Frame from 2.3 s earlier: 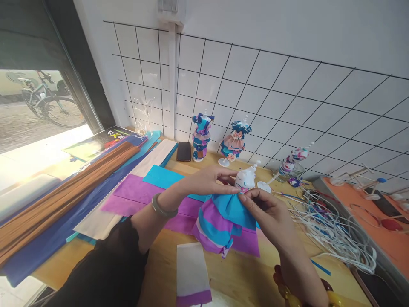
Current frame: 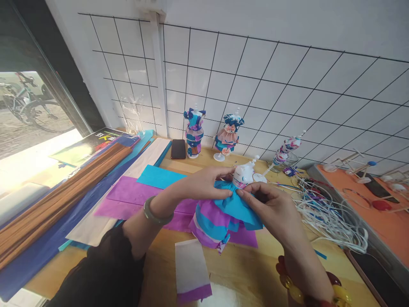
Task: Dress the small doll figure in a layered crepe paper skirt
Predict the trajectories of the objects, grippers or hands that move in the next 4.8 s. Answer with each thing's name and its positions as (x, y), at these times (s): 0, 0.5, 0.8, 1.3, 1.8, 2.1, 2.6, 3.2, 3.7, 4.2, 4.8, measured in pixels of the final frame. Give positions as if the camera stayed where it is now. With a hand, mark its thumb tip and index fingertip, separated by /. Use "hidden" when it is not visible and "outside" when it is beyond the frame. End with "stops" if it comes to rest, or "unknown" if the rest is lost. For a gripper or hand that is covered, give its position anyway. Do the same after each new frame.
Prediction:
white-headed doll in striped paper skirt: (224, 209) (223, 209) (219, 204) (219, 202) (218, 201) (220, 204) stops
turquoise crepe paper strip: (240, 207) (238, 206) (237, 196) (229, 182) (226, 183) (234, 199) (233, 203) (234, 206) stops
left hand: (231, 194)/(247, 176) (242, 190)/(244, 182) (234, 179)/(235, 174) (232, 170)/(232, 167) (232, 172)/(231, 168) (233, 181)/(234, 178) (235, 186)/(238, 181) (235, 192)/(239, 181) (232, 190)/(241, 176) (230, 193)/(245, 179) (237, 192)/(238, 182)
right hand: (239, 190)/(240, 195) (238, 189)/(241, 195) (241, 189)/(242, 183) (229, 197)/(224, 192) (229, 201)/(224, 196) (245, 185)/(240, 185) (236, 191)/(236, 199) (236, 193)/(235, 199) (240, 197)/(236, 200) (238, 193)/(236, 198) (237, 191)/(237, 199)

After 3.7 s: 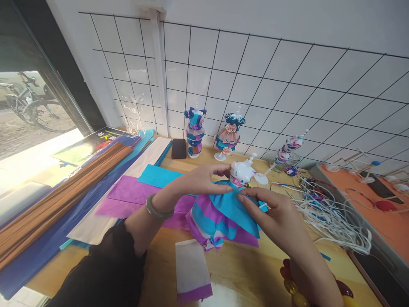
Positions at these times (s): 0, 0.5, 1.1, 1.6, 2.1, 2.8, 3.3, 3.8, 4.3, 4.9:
white-headed doll in striped paper skirt: (222, 206) (222, 207) (221, 207) (214, 193) (195, 176) (210, 185) (210, 182) (214, 192) (219, 198) (221, 196)
turquoise crepe paper strip: (236, 207) (237, 207) (236, 206) (237, 191) (221, 176) (238, 188) (232, 177) (236, 187) (233, 197) (236, 197)
left hand: (233, 190)/(242, 176) (231, 193)/(246, 179) (237, 192)/(239, 182) (229, 173)/(232, 163) (203, 148)/(207, 136) (223, 167)/(221, 163) (221, 162)/(221, 154) (227, 172)/(227, 165) (232, 182)/(237, 171) (233, 184)/(238, 161)
right hand: (241, 197)/(237, 200) (239, 193)/(237, 198) (238, 191)/(238, 199) (244, 185)/(244, 197) (245, 200)/(249, 206) (290, 196)/(279, 189) unknown

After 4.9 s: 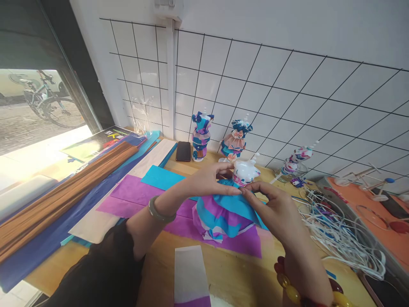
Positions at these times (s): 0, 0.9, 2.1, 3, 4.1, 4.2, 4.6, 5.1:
white-headed doll in striped paper skirt: (226, 204) (225, 204) hidden (227, 205) (224, 203) (224, 203) (223, 204) (219, 199)
turquoise crepe paper strip: (242, 206) (242, 208) (243, 206) (244, 207) (244, 211) (244, 211) (247, 211) (230, 183)
right hand: (242, 189)/(242, 194) (241, 196)/(236, 196) (243, 189)/(245, 196) (240, 190)/(244, 197) (242, 197)/(238, 200) (243, 196)/(238, 199) (246, 197)/(242, 201) (239, 197)/(233, 189)

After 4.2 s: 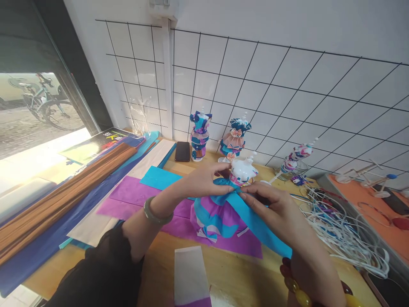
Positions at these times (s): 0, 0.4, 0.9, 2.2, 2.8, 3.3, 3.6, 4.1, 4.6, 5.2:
turquoise crepe paper strip: (243, 211) (246, 210) (229, 182) (238, 208) (240, 210) (241, 210) (239, 208) (240, 208) stops
left hand: (234, 189)/(235, 182) (233, 190)/(236, 181) (230, 175)/(231, 164) (236, 192)/(246, 172) (237, 196)/(244, 170) (237, 194)/(246, 173) (236, 194)/(246, 174) (236, 195)/(245, 181) (237, 195)/(242, 186) (238, 193)/(239, 186)
right hand: (242, 195)/(237, 198) (245, 196)/(241, 200) (238, 196)/(232, 188) (239, 195)/(245, 205) (243, 193)/(247, 204) (243, 199)/(236, 198) (242, 195)/(239, 198) (239, 194)/(242, 202) stops

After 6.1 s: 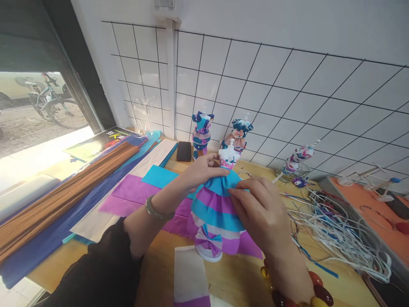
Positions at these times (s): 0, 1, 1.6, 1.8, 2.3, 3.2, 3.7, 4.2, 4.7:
white-headed doll in striped paper skirt: (218, 204) (226, 207) (224, 204) (224, 205) (225, 206) (224, 207) stops
turquoise crepe paper strip: (226, 182) (236, 206) stops
left hand: (232, 173)/(229, 161) (236, 192)/(241, 179) (238, 193)/(242, 177) (237, 193)/(241, 176) (234, 193)/(240, 182) (241, 194)/(244, 181) (235, 194)/(239, 183) (235, 194)/(241, 182) (236, 197)/(239, 185)
right hand: (234, 194)/(229, 195) (240, 192)/(244, 201) (242, 194)/(242, 202) (242, 196)/(242, 206) (238, 192)/(238, 196) (238, 193)/(239, 196) (242, 198)/(244, 209) (238, 204)/(237, 208) (239, 200)/(235, 206)

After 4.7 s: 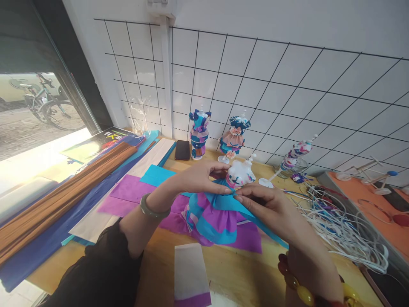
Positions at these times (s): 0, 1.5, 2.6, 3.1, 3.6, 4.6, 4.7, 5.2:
turquoise crepe paper strip: (233, 203) (228, 183) (227, 196) (232, 207) stops
left hand: (233, 194)/(237, 183) (232, 172)/(230, 167) (233, 181)/(233, 175) (238, 192)/(244, 173) (240, 196)/(241, 175) (238, 197)/(246, 177) (237, 195)/(243, 178) (236, 195)/(242, 168)
right hand: (237, 197)/(233, 204) (239, 189)/(236, 178) (239, 184)/(238, 183) (236, 193)/(238, 195) (238, 193)/(240, 199) (240, 195)/(240, 199) stops

